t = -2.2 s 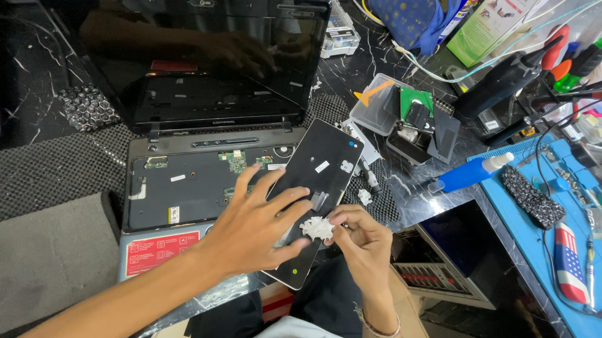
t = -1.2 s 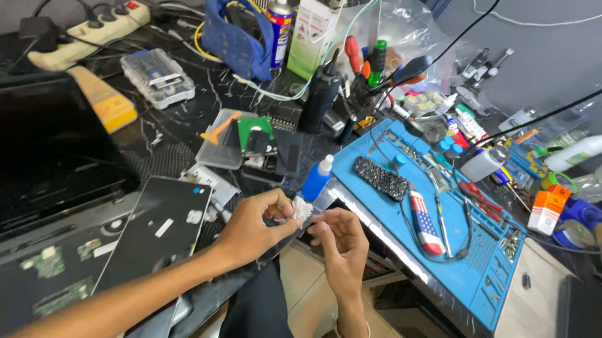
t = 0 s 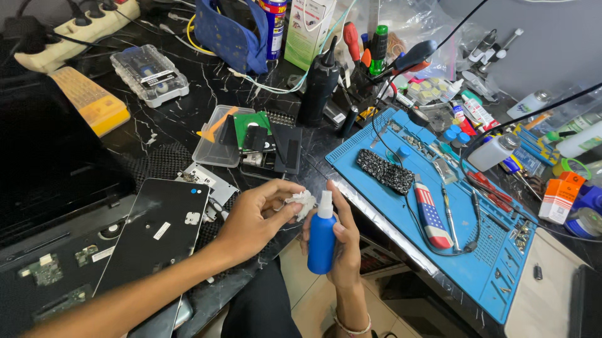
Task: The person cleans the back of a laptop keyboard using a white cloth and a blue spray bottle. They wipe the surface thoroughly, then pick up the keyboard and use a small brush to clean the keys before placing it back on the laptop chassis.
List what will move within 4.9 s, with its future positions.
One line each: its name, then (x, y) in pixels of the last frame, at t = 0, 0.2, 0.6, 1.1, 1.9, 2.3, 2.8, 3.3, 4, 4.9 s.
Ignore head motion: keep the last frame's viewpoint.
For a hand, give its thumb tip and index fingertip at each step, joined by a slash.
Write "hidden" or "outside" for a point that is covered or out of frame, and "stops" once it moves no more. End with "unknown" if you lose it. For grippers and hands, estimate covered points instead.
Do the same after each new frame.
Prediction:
small white cloth wad: (302, 203) (296, 207) (282, 222) (272, 224) (253, 230) (248, 226) (227, 244) (181, 275) (148, 320) (136, 320)
blue spray bottle: (322, 238) (314, 249) (296, 252) (292, 275) (285, 214) stops
black laptop keyboard: (150, 257) (150, 257) (150, 257) (150, 257) (150, 257) (150, 257) (150, 257) (150, 257) (166, 266) (168, 262)
left hand: (301, 212)/(307, 198) (297, 222)/(298, 206) (286, 242)/(279, 231) (270, 235)/(271, 223) (255, 243)/(255, 223) (247, 240)/(248, 221) (219, 260)/(224, 241) (162, 290)/(177, 285) outside/(146, 270) outside/(147, 268)
right hand: (336, 228)/(331, 186) (320, 241)/(326, 202) (284, 260)/(291, 231) (290, 257)/(285, 226) (268, 222)/(299, 199) (269, 222)/(305, 197) (229, 261)/(231, 245) (191, 281)/(194, 275) (166, 319)/(145, 312) (152, 313)/(147, 320)

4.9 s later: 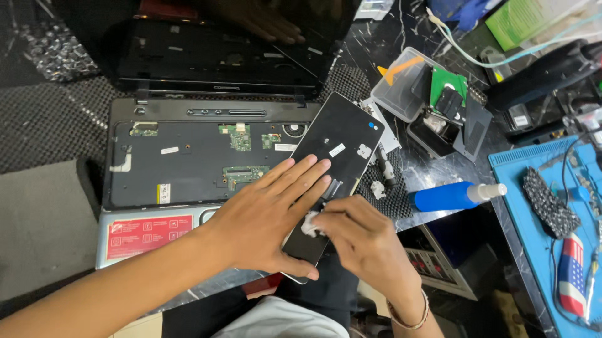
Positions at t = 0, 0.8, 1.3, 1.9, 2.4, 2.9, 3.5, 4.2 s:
small white cloth wad: (310, 224) (314, 217) (314, 218) (295, 238) (360, 201) (350, 206) (318, 219) (321, 221)
left hand: (319, 284)/(328, 183) (321, 284)/(327, 182) (318, 288)/(326, 183) (316, 284)/(327, 183) (314, 300)/(327, 181) (297, 309)/(327, 183) (299, 306)/(327, 184) (299, 304)/(327, 184)
right hand: (327, 226)/(318, 229) (321, 229)/(321, 218) (314, 232)/(321, 226) (312, 243)/(308, 252) (365, 205)/(366, 207) (358, 214)/(353, 207) (326, 228)/(325, 221) (346, 226)/(329, 229)

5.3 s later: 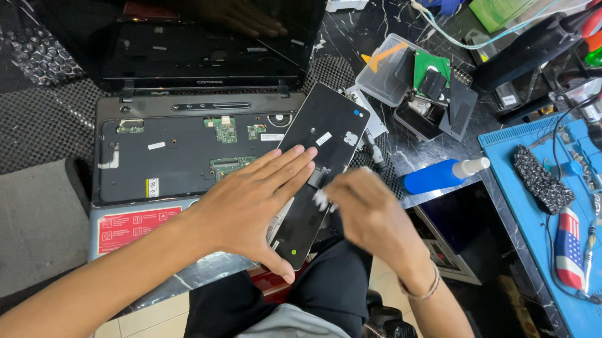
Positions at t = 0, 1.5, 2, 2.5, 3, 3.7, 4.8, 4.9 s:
small white cloth wad: (323, 199) (290, 244) (320, 205) (320, 211) (322, 206) (301, 198) (291, 253) (306, 231)
left hand: (293, 290)/(313, 170) (291, 290)/(313, 170) (294, 290)/(312, 168) (314, 209)/(316, 211) (310, 215)/(316, 209) (261, 267)/(289, 198) (253, 265)/(292, 195) (254, 268)/(291, 196)
right hand: (344, 194)/(331, 204) (296, 254)/(295, 248) (333, 203)/(329, 195) (332, 208)/(327, 198) (330, 219)/(335, 201) (307, 215)/(305, 222) (289, 278)/(300, 271) (305, 250)/(315, 251)

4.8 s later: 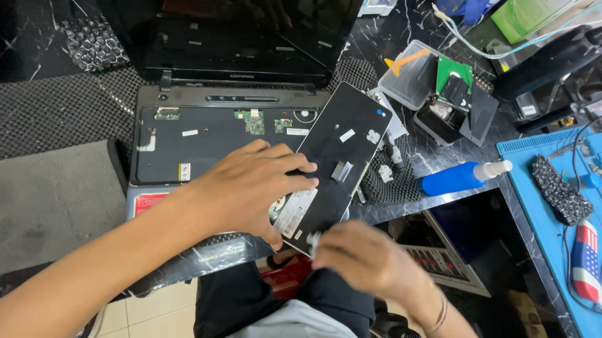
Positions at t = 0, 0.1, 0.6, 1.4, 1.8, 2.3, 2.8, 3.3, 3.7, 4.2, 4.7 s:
small white cloth wad: (314, 241) (330, 222) (317, 205) hidden hidden hidden hidden (279, 208) (287, 189) (309, 169) (312, 211)
black laptop keyboard: (329, 168) (330, 168) (329, 169) (325, 170) (323, 170) (323, 170) (321, 171) (312, 188) (313, 188) (313, 194) (310, 202)
left hand: (273, 254)/(314, 188) (274, 256)/(313, 189) (280, 261)/(305, 188) (277, 255)/(296, 187) (276, 255)/(294, 183) (274, 256)/(295, 187) (279, 271)/(298, 176) (284, 271)/(300, 173) (284, 270)/(296, 170) (278, 277)/(294, 176) (278, 279)/(297, 183)
right hand: (311, 265)/(322, 259) (328, 239)/(337, 241) (320, 214)/(321, 219) (281, 217)/(268, 218) (279, 217)/(265, 218) (299, 220)/(292, 221) (306, 240)/(292, 243) (291, 211)/(283, 218) (284, 203)/(312, 201) (324, 173)/(314, 177) (319, 211)/(318, 225)

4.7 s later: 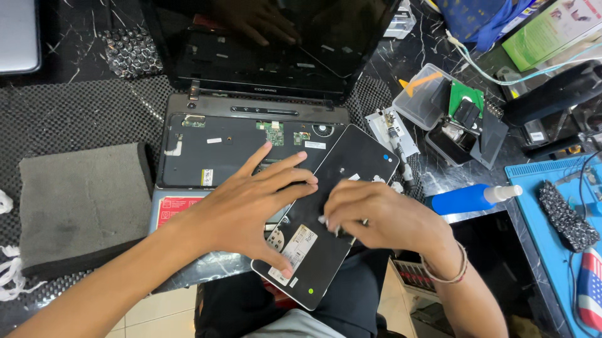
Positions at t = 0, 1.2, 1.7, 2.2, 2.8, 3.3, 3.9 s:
small white cloth wad: (328, 223) (344, 230) (336, 210) (350, 178) (358, 165) (311, 207) (323, 193)
black laptop keyboard: (327, 214) (328, 214) (324, 223) (322, 223) (321, 228) stops
left hand: (292, 288)/(315, 195) (292, 288)/(317, 191) (313, 270)/(331, 190) (305, 274)/(341, 179) (315, 259)/(335, 164) (298, 275)/(339, 165) (292, 278)/(335, 166)
right hand: (336, 223)/(334, 237) (356, 239)/(350, 240) (347, 212)/(338, 215) (364, 182)/(347, 185) (372, 167)/(360, 167) (320, 205)/(312, 216) (340, 199)/(327, 205)

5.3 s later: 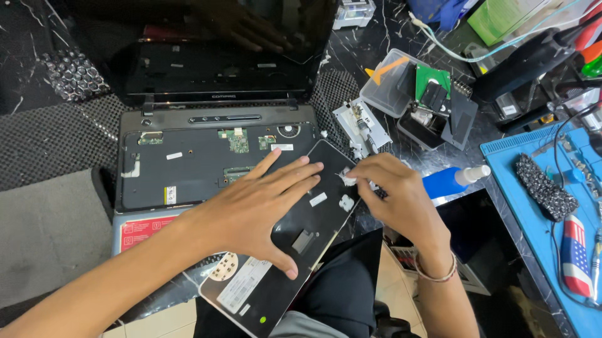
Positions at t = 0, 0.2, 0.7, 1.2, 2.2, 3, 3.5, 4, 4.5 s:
small white cloth wad: (348, 177) (345, 173) (312, 172) (308, 154) (343, 207) (375, 190) (366, 176) (331, 195) (341, 218)
left hand: (295, 288)/(319, 182) (299, 278)/(312, 172) (299, 279)/(307, 172) (302, 279)/(292, 153) (301, 279)/(321, 174) stops
right hand: (359, 182)/(348, 182) (358, 181)/(344, 178) (324, 180)/(312, 182) (314, 163)/(309, 163) (352, 213)/(340, 214) (384, 197)/(371, 198) (376, 184)/(367, 185) (340, 202)/(328, 201) (356, 226)/(345, 227)

